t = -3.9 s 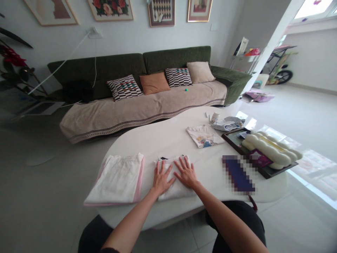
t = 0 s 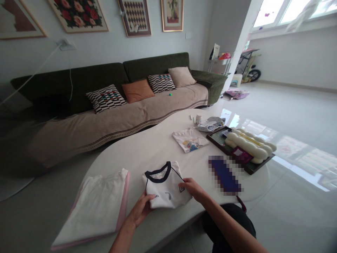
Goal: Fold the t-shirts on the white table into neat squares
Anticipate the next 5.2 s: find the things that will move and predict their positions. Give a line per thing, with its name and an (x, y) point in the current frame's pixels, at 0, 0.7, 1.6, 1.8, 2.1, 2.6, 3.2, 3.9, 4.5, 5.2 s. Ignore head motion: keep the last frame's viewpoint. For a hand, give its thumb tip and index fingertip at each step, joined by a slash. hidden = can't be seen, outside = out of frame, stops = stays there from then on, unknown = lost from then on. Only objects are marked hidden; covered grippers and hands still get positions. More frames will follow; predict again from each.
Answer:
white number 7 jersey with navy collar: (166, 188) (192, 135) (192, 138) (191, 138) (191, 141) (188, 140) stops
white t-shirt with pink print: (95, 207) (95, 207) (95, 207) (95, 207) (95, 207) (95, 207) (95, 207) (99, 199) (162, 198) (165, 211)
left hand: (155, 195)/(157, 191) (185, 142)/(180, 139) (185, 139)/(181, 131) (184, 142)/(179, 135) (182, 146)/(177, 140) (128, 199)/(128, 189) (108, 219)/(109, 207) (103, 211)/(108, 212) outside (160, 220)/(162, 217)
right hand: (180, 185)/(179, 186) (204, 134)/(203, 130) (204, 134)/(202, 131) (204, 134)/(202, 131) (190, 147)/(189, 140) (180, 148)/(182, 142) (172, 217)/(167, 201) (171, 219)/(167, 200) (183, 200)/(178, 197) (176, 226)/(168, 218)

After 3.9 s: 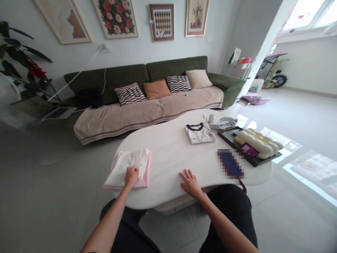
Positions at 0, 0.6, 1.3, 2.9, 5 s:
white t-shirt with pink print: (128, 167) (176, 173) (179, 179) (175, 192) (176, 166)
left hand: (136, 170)/(138, 172) (189, 207)/(192, 201) (178, 178)/(179, 177) (130, 131)/(134, 130) (164, 161)/(163, 154)
right hand: (183, 185)/(180, 174) (194, 172)/(190, 172) (191, 175)/(186, 171) (214, 114)/(216, 116) (201, 142)/(201, 145)

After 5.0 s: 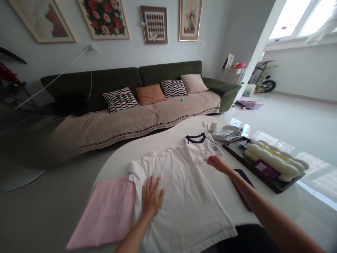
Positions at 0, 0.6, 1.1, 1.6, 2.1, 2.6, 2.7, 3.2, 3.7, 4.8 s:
white t-shirt with pink print: (178, 199) (177, 193) (176, 193) (171, 199) (171, 199) (168, 197) (170, 197) (170, 198) hidden (177, 206)
pink t-shirt: (107, 212) (107, 212) (107, 212) (107, 212) (104, 202) (106, 197) stops
left hand: (161, 190)/(159, 178) (162, 190)/(159, 177) (162, 190)/(159, 177) (163, 191)/(160, 177) (122, 189)/(117, 183) (137, 164)/(137, 162) (139, 162)/(139, 161) (129, 169)/(126, 168) unknown
right hand: (207, 161)/(208, 165) (188, 144)/(190, 144) (193, 142)/(194, 140) (175, 177)/(177, 165) (176, 175)/(181, 164) (176, 174)/(181, 164) (176, 174)/(180, 164) (176, 174)/(181, 163) (175, 175)/(182, 164) (223, 208)/(222, 208)

